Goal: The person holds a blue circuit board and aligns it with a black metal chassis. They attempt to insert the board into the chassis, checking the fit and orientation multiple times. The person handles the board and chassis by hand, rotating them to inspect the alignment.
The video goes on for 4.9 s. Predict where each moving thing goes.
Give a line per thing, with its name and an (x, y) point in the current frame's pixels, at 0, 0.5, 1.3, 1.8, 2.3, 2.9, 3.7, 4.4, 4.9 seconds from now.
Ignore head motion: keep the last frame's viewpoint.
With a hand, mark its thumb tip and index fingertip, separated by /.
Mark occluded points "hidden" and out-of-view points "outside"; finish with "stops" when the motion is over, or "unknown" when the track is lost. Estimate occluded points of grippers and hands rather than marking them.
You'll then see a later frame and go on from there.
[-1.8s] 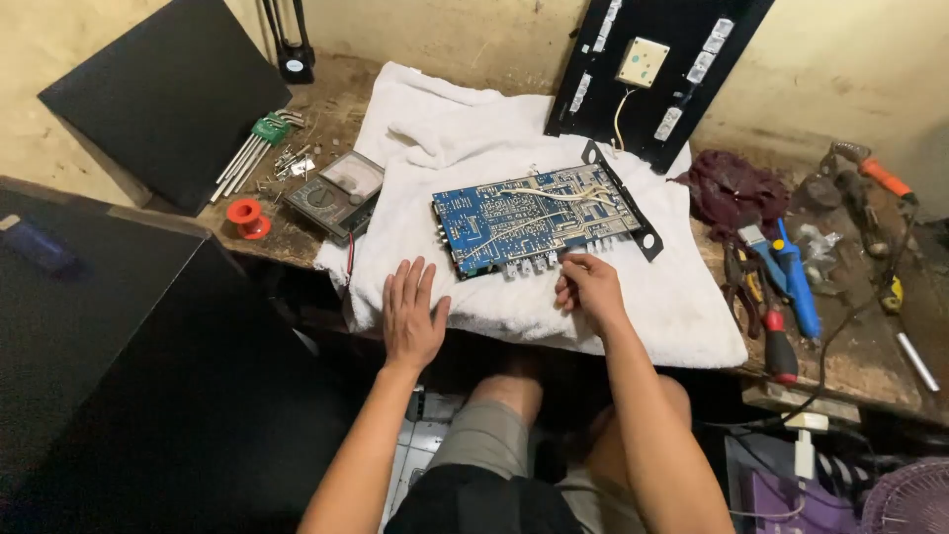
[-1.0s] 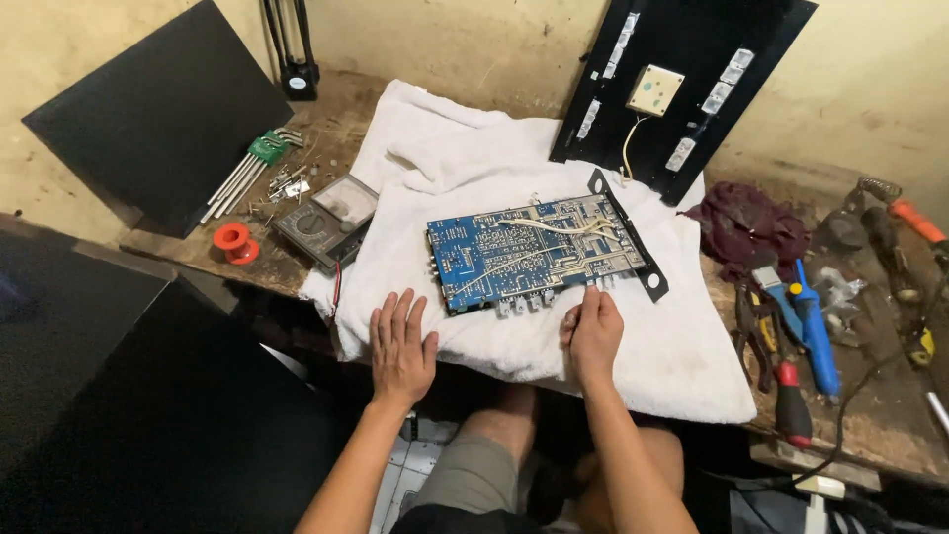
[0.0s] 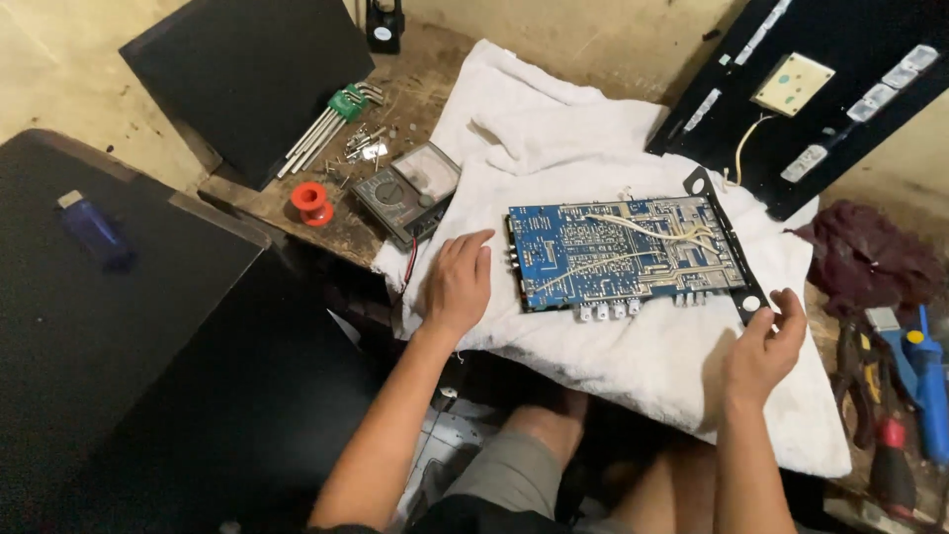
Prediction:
blue circuit board with black end plate: (626, 251) (629, 246) (798, 342) (767, 337) (716, 333) (715, 329) (711, 322) (712, 327) (702, 331)
left hand: (485, 249)/(493, 231) (499, 233)/(507, 211) (885, 381)/(889, 361) (828, 382)/(830, 347) (670, 360)/(676, 343) (665, 347)/(680, 325) (654, 324)/(674, 310) (657, 341)/(673, 330) (649, 370)/(660, 350)
right hand: (771, 313)/(786, 292) (767, 300)/(763, 287) (810, 309)/(800, 302) (808, 312)/(801, 302) (789, 307)/(780, 302) stops

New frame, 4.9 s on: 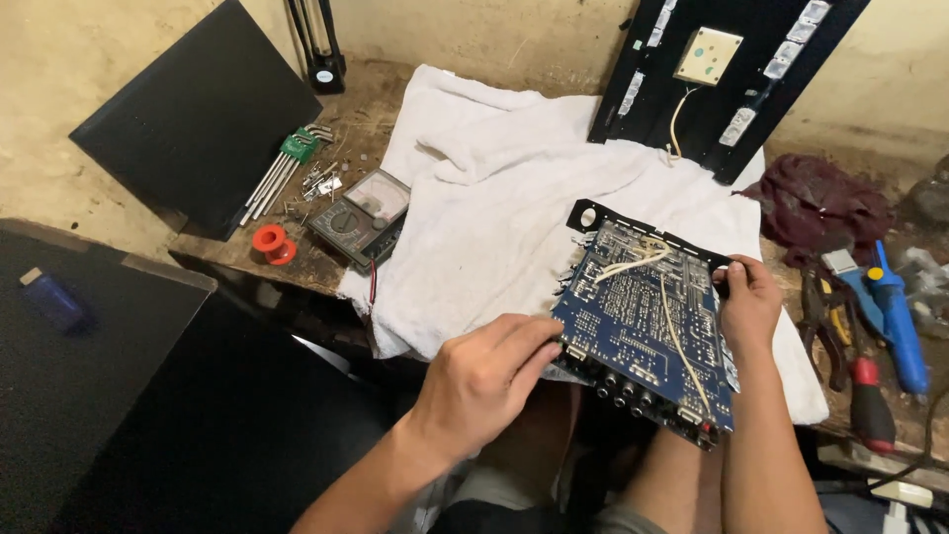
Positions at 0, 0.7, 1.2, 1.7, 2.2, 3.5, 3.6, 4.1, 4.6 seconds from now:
blue circuit board with black end plate: (647, 304) (648, 300) (649, 300) (656, 299) (655, 298) (636, 342) (636, 349) stops
left hand: (554, 346)/(559, 326) (566, 339)/(577, 314) (571, 334)/(577, 313) (575, 336)/(577, 307) (574, 333)/(565, 307) (432, 356)/(420, 340) (430, 365)/(420, 350) (428, 369)/(419, 354) (435, 367)/(427, 355)
right hand: (736, 265)/(727, 260) (736, 265)/(730, 259) (737, 262)/(728, 259) (738, 264)/(729, 261) (739, 266)/(728, 263) (888, 267)/(869, 261) (884, 264)/(862, 253) (874, 255)/(861, 244) (862, 259)/(854, 249)

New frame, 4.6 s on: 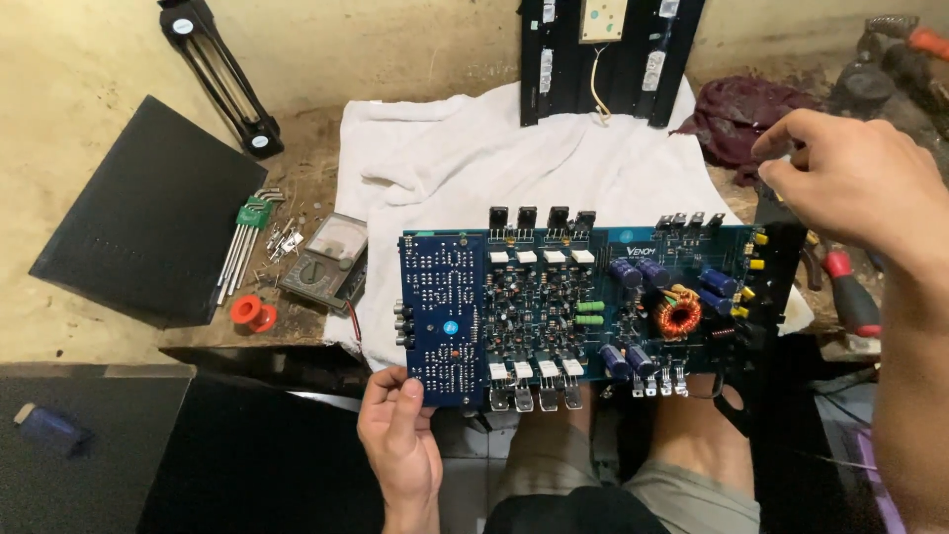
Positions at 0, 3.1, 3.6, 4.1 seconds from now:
blue circuit board with black end plate: (589, 311) hidden hidden outside
black metal chassis: (603, 27) (607, 0) outside (552, 224)
left hand: (413, 381)/(406, 372) outside outside (461, 248)/(473, 262)

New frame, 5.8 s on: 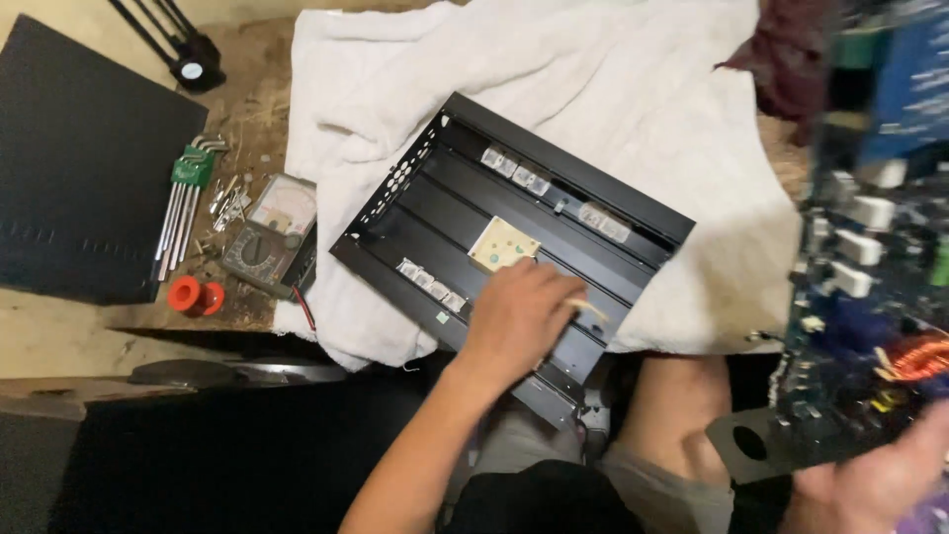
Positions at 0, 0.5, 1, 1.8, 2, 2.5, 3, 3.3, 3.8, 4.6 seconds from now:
blue circuit board with black end plate: (875, 245) (684, 237) (666, 227) (676, 233) (668, 239) (655, 237) (650, 244) (668, 240) (649, 248) (646, 251)
left hand: (580, 298)/(580, 289) (564, 325)/(573, 307) (553, 322)/(543, 318) (594, 315)/(596, 312) (589, 318)/(583, 314) (582, 307)/(572, 304) (574, 308)/(552, 310) (591, 316)/(581, 321) (583, 307)/(577, 298) (594, 326)/(610, 320)
right hand: (915, 384)/(895, 334) (809, 384)/(757, 348) (781, 362)/(734, 343) (782, 370)/(732, 352) (774, 370)/(723, 352) (771, 367)/(719, 350) (766, 369)/(721, 358) (777, 371)/(727, 358) (772, 373)/(724, 362) (781, 373)/(734, 361)

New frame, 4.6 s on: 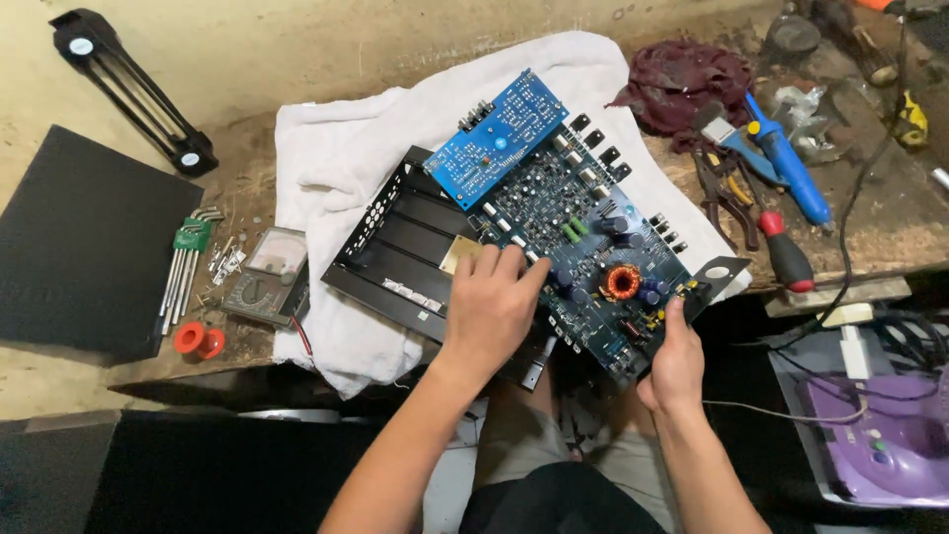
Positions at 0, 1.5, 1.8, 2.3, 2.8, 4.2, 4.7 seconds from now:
blue circuit board with black end plate: (568, 230) (584, 240) (589, 237) (587, 246) (593, 248) (580, 321) (575, 316)
black metal chassis: (451, 260) (451, 260) (451, 260) (451, 260) (451, 260) (456, 249) (464, 243)
left hand: (531, 274)/(541, 266) (548, 279)/(552, 279) (563, 283)/(568, 279) (566, 291)/(562, 294) (572, 332)/(560, 334) (454, 312)/(378, 298) (456, 310)/(382, 294)
right hand: (681, 297)/(652, 302) (708, 301)/(680, 304) (713, 302)/(685, 304) (717, 303)/(690, 307) (718, 301)/(685, 310) (685, 361)/(676, 360) (689, 348)/(672, 360)

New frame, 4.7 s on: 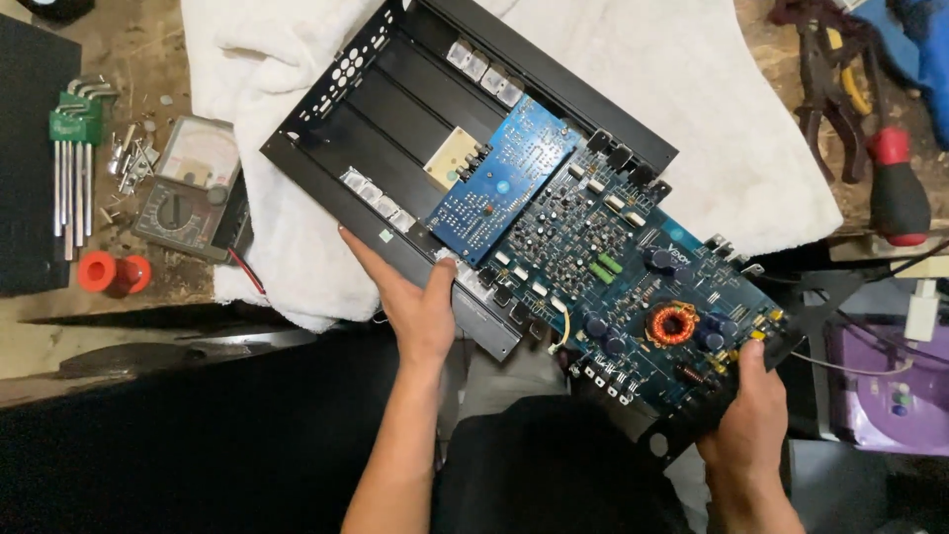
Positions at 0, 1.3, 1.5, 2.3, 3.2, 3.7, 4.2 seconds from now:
blue circuit board with black end plate: (603, 267) (668, 210) (655, 207) (641, 200) (612, 268) (603, 270) (595, 269)
black metal chassis: (460, 160) (444, 189) (444, 189) (444, 189) (463, 176) (471, 171) (479, 165)
left hand: (446, 258)/(343, 232) (579, 294)/(539, 317) (582, 301)/(554, 316) (557, 269)/(509, 282) (433, 281)/(365, 256) (436, 281)/(369, 256) (442, 276)/(372, 252)
right hand: (762, 337)/(725, 335) (797, 346)/(739, 292) (781, 340)/(715, 291) (766, 338)/(708, 288) (747, 378)/(726, 334) (738, 375)/(716, 336) (730, 378)/(712, 351)

